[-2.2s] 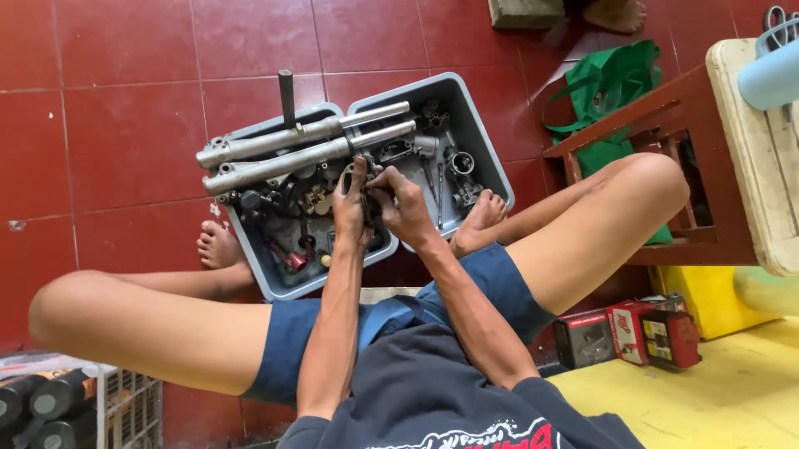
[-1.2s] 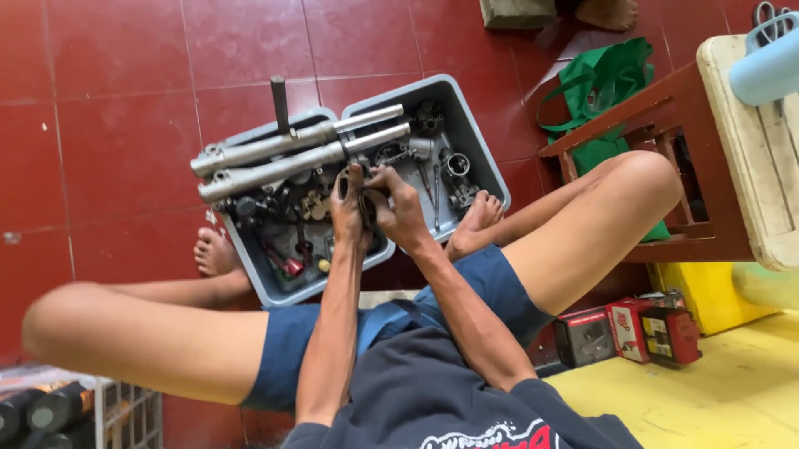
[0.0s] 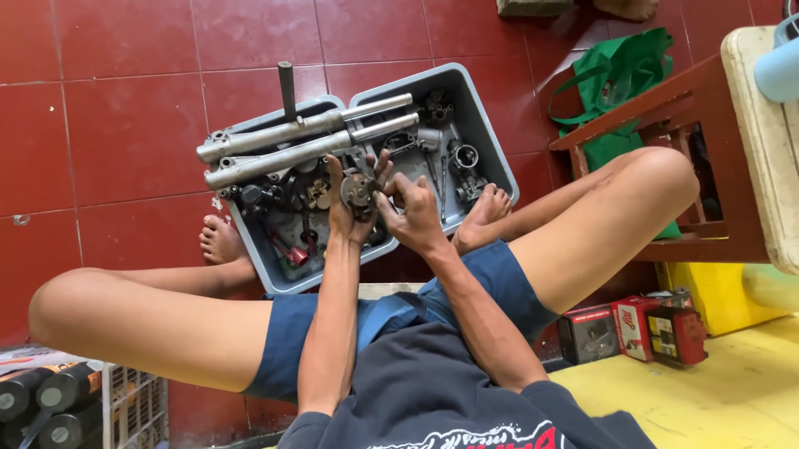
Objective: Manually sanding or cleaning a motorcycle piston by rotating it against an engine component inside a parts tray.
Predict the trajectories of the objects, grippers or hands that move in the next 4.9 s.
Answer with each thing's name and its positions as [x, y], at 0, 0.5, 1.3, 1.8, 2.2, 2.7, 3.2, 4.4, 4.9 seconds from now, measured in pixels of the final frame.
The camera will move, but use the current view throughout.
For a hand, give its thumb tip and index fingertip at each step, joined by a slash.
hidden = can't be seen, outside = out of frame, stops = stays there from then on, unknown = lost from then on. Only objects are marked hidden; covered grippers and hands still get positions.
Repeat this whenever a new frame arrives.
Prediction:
dark folded sandpaper strip: [381, 191] [397, 188] [380, 200] [391, 181] [387, 187] [380, 189] [380, 201] [372, 195] [394, 197]
left hand: [326, 161]/[370, 158] [331, 165]/[371, 162] [326, 170]/[356, 163] [328, 172]/[353, 166] [349, 164]/[355, 163] [338, 168]/[348, 169] [334, 169]/[349, 166] [350, 170]/[372, 184] [333, 167]/[364, 173]
right hand: [376, 197]/[386, 201] [396, 181]/[398, 193] [377, 198]/[387, 218] [396, 174]/[391, 179] [379, 190]/[380, 182] [373, 195]/[374, 190] [375, 204]/[370, 200] [370, 193]/[368, 190] [396, 189]/[391, 183]

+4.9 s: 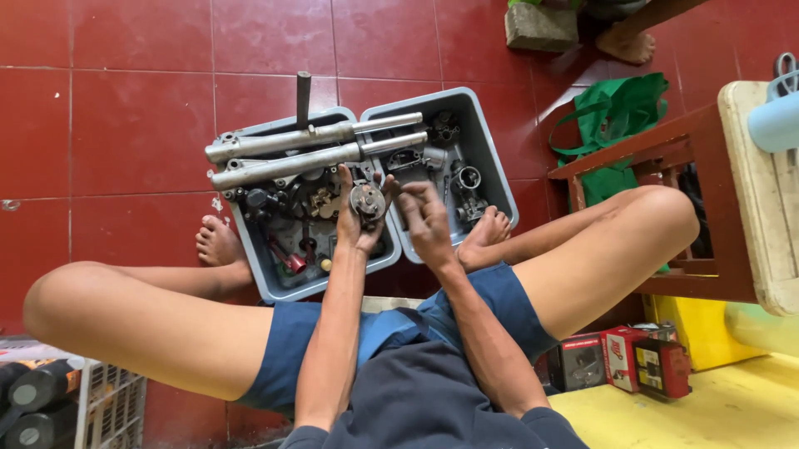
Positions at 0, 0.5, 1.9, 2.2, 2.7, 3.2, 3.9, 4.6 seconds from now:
dark folded sandpaper strip: [403, 205] [381, 189] [381, 211] [381, 210] [382, 203] [380, 197] [381, 196] [386, 204]
left hand: [343, 169]/[372, 179] [353, 171]/[384, 180] [339, 170]/[345, 172] [342, 171]/[350, 174] [338, 171]/[352, 175] [372, 168]/[369, 170] [374, 172]/[372, 178] [335, 168]/[375, 172]
right hand: [405, 197]/[401, 191] [380, 202]/[382, 203] [377, 210]/[372, 207] [379, 207]/[373, 205] [377, 205]/[375, 201] [378, 195]/[375, 190] [380, 197]/[376, 190] [383, 210]/[381, 206]

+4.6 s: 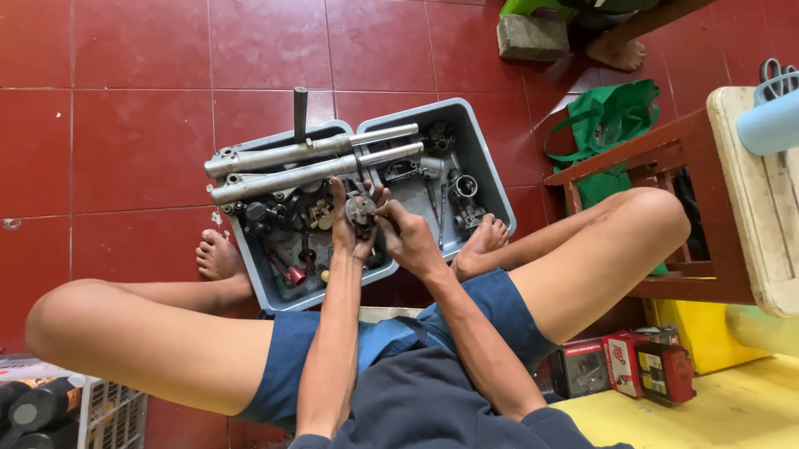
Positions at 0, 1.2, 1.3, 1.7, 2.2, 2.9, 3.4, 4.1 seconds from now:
left hand: [329, 181]/[368, 185] [344, 179]/[371, 187] [347, 180]/[372, 186] [345, 180]/[366, 186] [345, 182]/[371, 191] [336, 182]/[365, 188] [317, 190]/[355, 183] [321, 188]/[350, 179]
right hand: [377, 221]/[375, 217] [380, 212]/[380, 212] [378, 205]/[377, 206] [376, 206]/[376, 204] [388, 201]/[369, 202] [391, 204]/[380, 206] [374, 206]/[374, 206] [367, 206]/[370, 212]

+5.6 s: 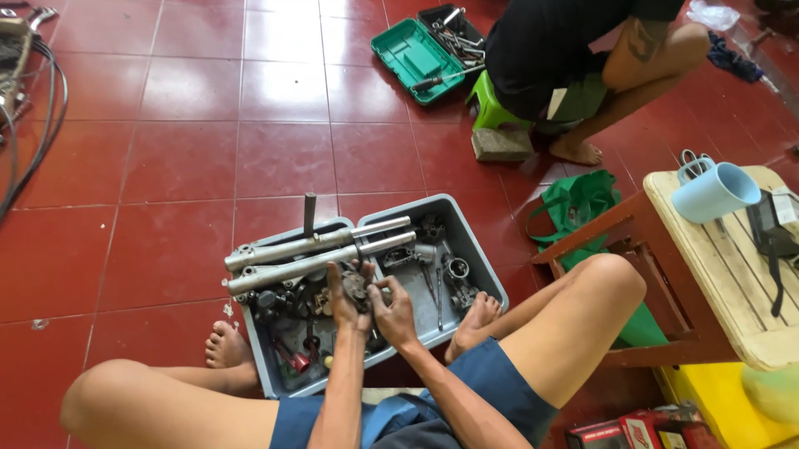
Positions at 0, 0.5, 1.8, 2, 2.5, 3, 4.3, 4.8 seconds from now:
left hand: [326, 266]/[349, 261] [343, 271]/[351, 273] [338, 267]/[345, 273] [339, 260]/[342, 267] [345, 268]/[349, 275] [344, 272]/[349, 281] [353, 254]/[353, 254] [340, 259]/[335, 261]

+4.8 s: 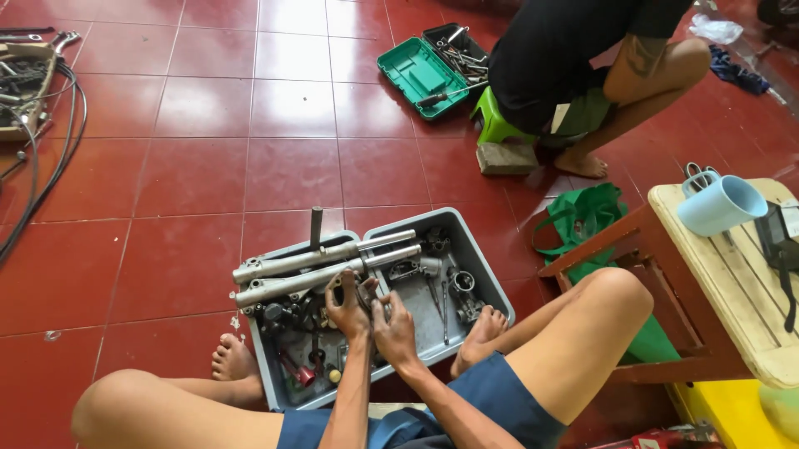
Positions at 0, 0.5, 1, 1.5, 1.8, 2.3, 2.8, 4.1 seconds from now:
dark folded sandpaper strip: [380, 302] [378, 296] [374, 302] [369, 297] [369, 297] [369, 293] [412, 313] [383, 321]
left hand: [344, 272]/[339, 274] [355, 273]/[356, 276] [349, 284]/[344, 278] [348, 281]/[349, 276] [339, 275]/[337, 272] [338, 259]/[326, 276] [303, 277]/[343, 264] [320, 299]/[343, 286]
right hand: [372, 305]/[371, 308] [371, 303]/[366, 305] [374, 308]/[365, 299] [371, 311]/[364, 291] [369, 313]/[365, 289] [362, 295]/[364, 294] [417, 305]/[414, 302] [375, 321]/[381, 323]

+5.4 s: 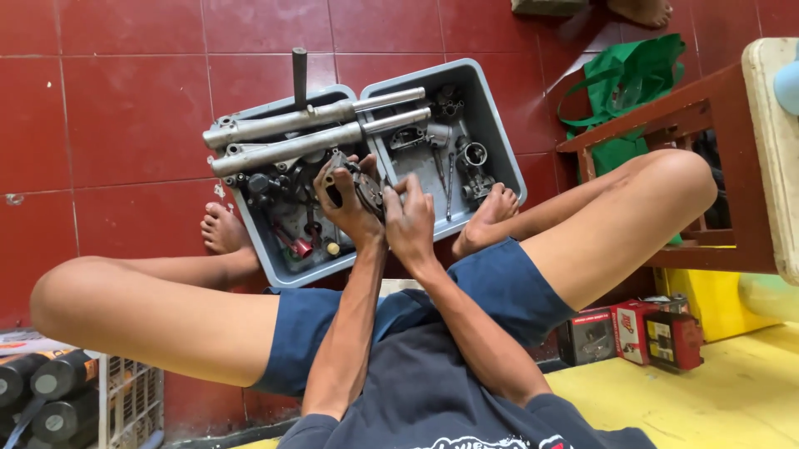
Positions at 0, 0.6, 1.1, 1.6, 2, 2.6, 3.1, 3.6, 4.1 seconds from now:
round metal engine part: [362, 191] [366, 182] [364, 188] [351, 188] [344, 183] [358, 201] [352, 183] stops
dark folded sandpaper strip: [391, 192] [393, 195] [388, 179] [459, 184] [461, 175] [376, 186] [375, 182] [386, 182] [384, 175]
left hand: [333, 169]/[331, 162] [363, 165]/[342, 158] [329, 165]/[342, 157] [300, 165]/[336, 151] [299, 163]/[333, 145] [332, 172]/[360, 158] [357, 164]/[328, 151] [372, 161]/[342, 156] [375, 159]/[344, 158]
right hand: [386, 190]/[389, 196] [392, 196]/[395, 202] [389, 179]/[390, 184] [460, 174]/[447, 176] [473, 161]/[440, 173] [372, 194]/[371, 183] [375, 182]/[374, 187] [378, 185]/[381, 187] [375, 178]/[375, 184]

